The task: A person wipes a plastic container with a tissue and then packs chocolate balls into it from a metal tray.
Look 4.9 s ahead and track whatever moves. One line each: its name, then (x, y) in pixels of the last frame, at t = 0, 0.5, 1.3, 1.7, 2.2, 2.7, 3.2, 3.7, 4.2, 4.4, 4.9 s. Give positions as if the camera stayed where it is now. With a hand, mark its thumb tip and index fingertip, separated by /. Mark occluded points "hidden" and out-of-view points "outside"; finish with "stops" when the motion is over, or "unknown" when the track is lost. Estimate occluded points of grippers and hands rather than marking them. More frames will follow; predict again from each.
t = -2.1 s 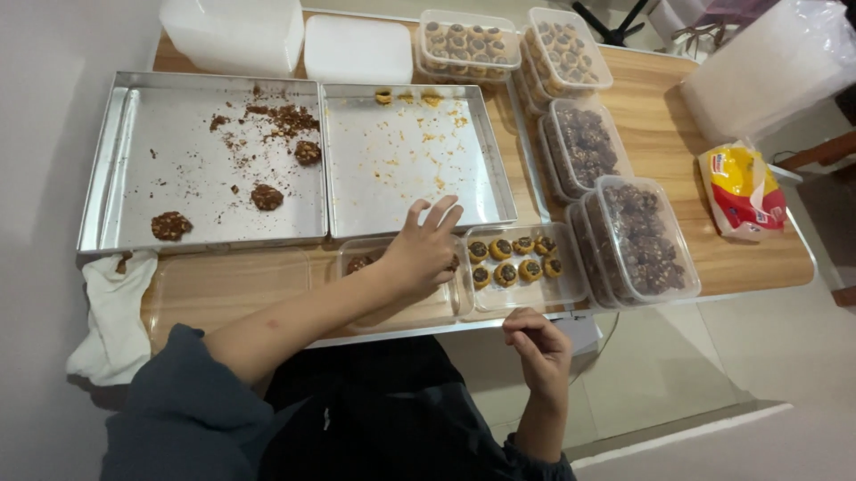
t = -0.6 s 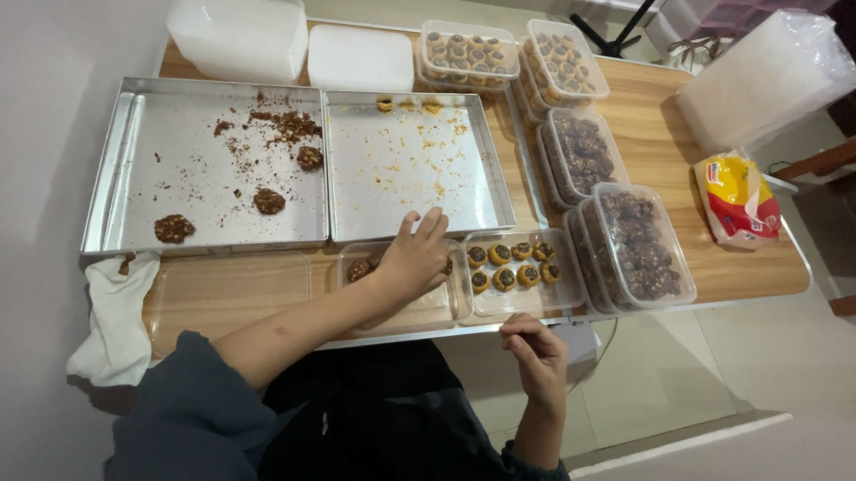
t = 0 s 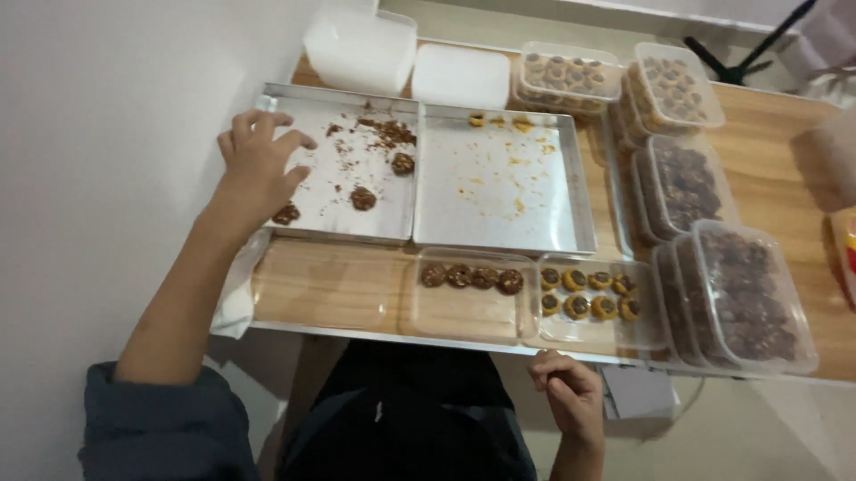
chocolate ball: (284, 212) (284, 212) (286, 211) (287, 200) (420, 284) (437, 300) stops
left hand: (307, 172)/(312, 151) (294, 199)/(261, 194) (298, 217)/(266, 200) (301, 211)/(266, 203) (428, 308)/(409, 272) (435, 320)/(419, 302) (433, 319)/(414, 305) (432, 319)/(416, 298) (435, 302)/(419, 274) (394, 242)/(383, 256) (363, 211)/(349, 199)
right hand: (552, 377)/(535, 370) (541, 372)/(527, 364) (552, 373)/(535, 365) (552, 375)/(537, 365) (553, 375)/(537, 367) (554, 377)/(540, 369) (557, 376)/(543, 369) (557, 377)/(542, 368) (558, 376)/(544, 368) (553, 376)/(540, 368) (449, 392)/(441, 396)

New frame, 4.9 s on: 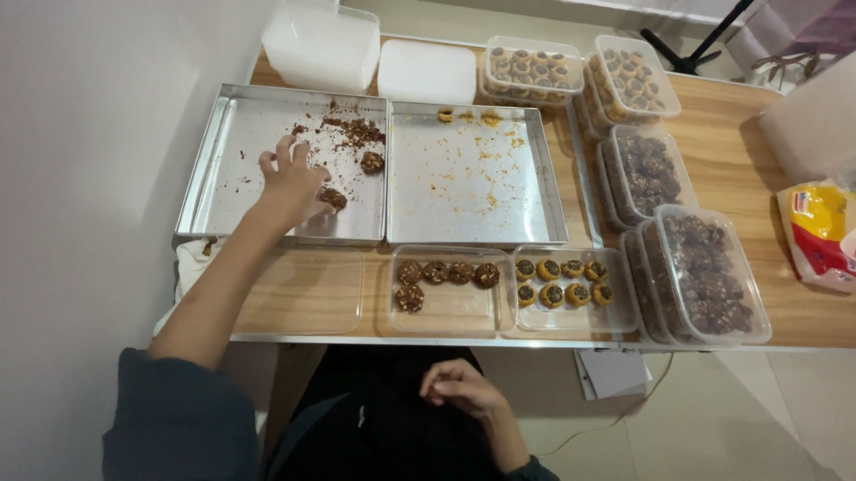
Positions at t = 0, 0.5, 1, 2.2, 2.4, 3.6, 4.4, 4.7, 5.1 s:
chocolate ball: (332, 199) (332, 199) (363, 191) (440, 295) stops
chocolate ball: (372, 162) (372, 162) (372, 162) (372, 162) (372, 162) (372, 161) (398, 166) (463, 281) (464, 298)
left hand: (334, 212)/(319, 200) (338, 214)/(309, 208) (379, 209)/(350, 190) (448, 309)/(423, 289) (447, 309)/(423, 286) (366, 175)/(366, 158) (413, 182)/(379, 169) (476, 303)/(445, 273) (471, 317)/(453, 283)
right hand: (432, 388)/(424, 393) (442, 362)/(429, 365) (444, 360)/(426, 360) stops

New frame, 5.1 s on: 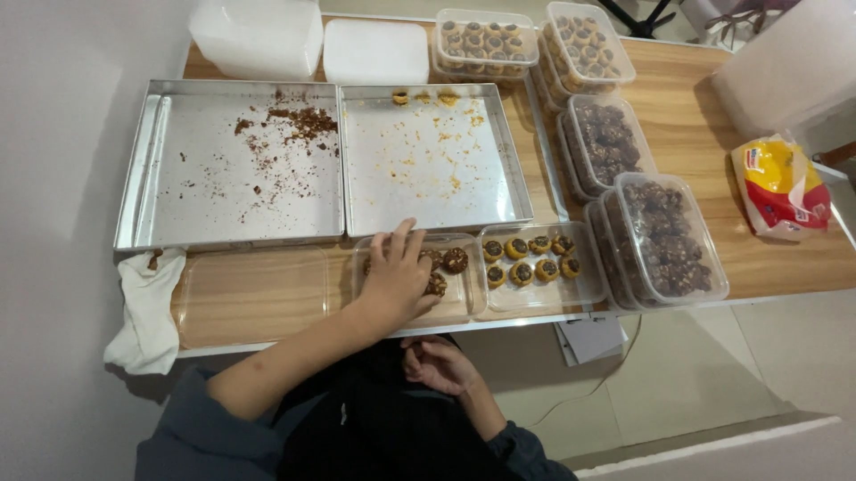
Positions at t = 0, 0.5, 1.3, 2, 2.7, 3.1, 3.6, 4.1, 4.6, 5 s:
lidded plastic container of chocolate balls: (670, 238) (670, 238) (670, 238) (660, 227) (682, 211) (681, 146) (636, 125) (620, 123) (598, 135) (598, 135)
left hand: (443, 303)/(422, 270) (438, 301)/(419, 273) (333, 279)/(320, 259) (305, 285)/(299, 278) (303, 285)/(300, 281) (304, 285)/(301, 279) (303, 285)/(303, 279) (304, 286)/(301, 279) (189, 313)/(175, 301) (197, 334)/(192, 317)
right hand: (423, 345)/(402, 345) (423, 346)/(402, 347) (618, 295)/(700, 265) (632, 260)/(672, 244) (665, 244)/(702, 226) (671, 177)/(701, 157) (630, 144)/(650, 123) (607, 162)/(632, 130) (616, 207)/(652, 164) (419, 323)/(420, 308)

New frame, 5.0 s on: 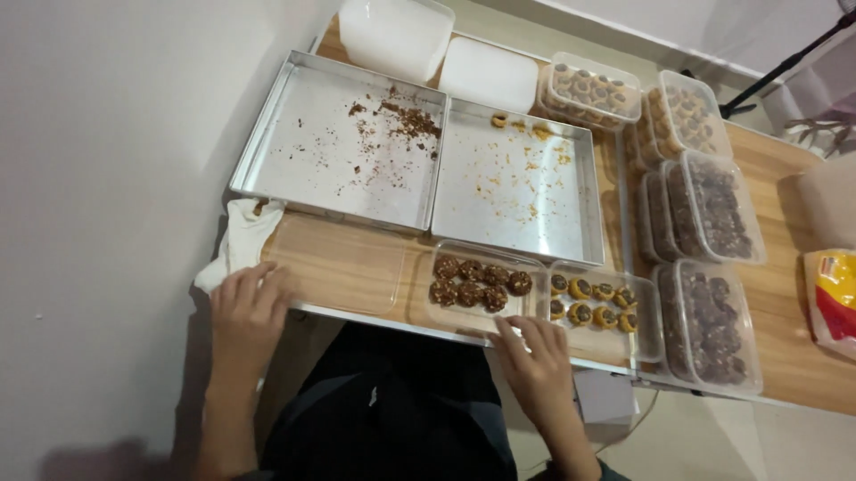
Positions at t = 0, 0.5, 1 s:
clear plastic lid: (338, 265) (344, 269) (391, 280)
left hand: (283, 288)/(285, 271) (333, 316)/(330, 309) (378, 334)/(383, 317)
right hand: (490, 335)/(497, 322) (492, 324)/(481, 329) (493, 328)/(479, 330)

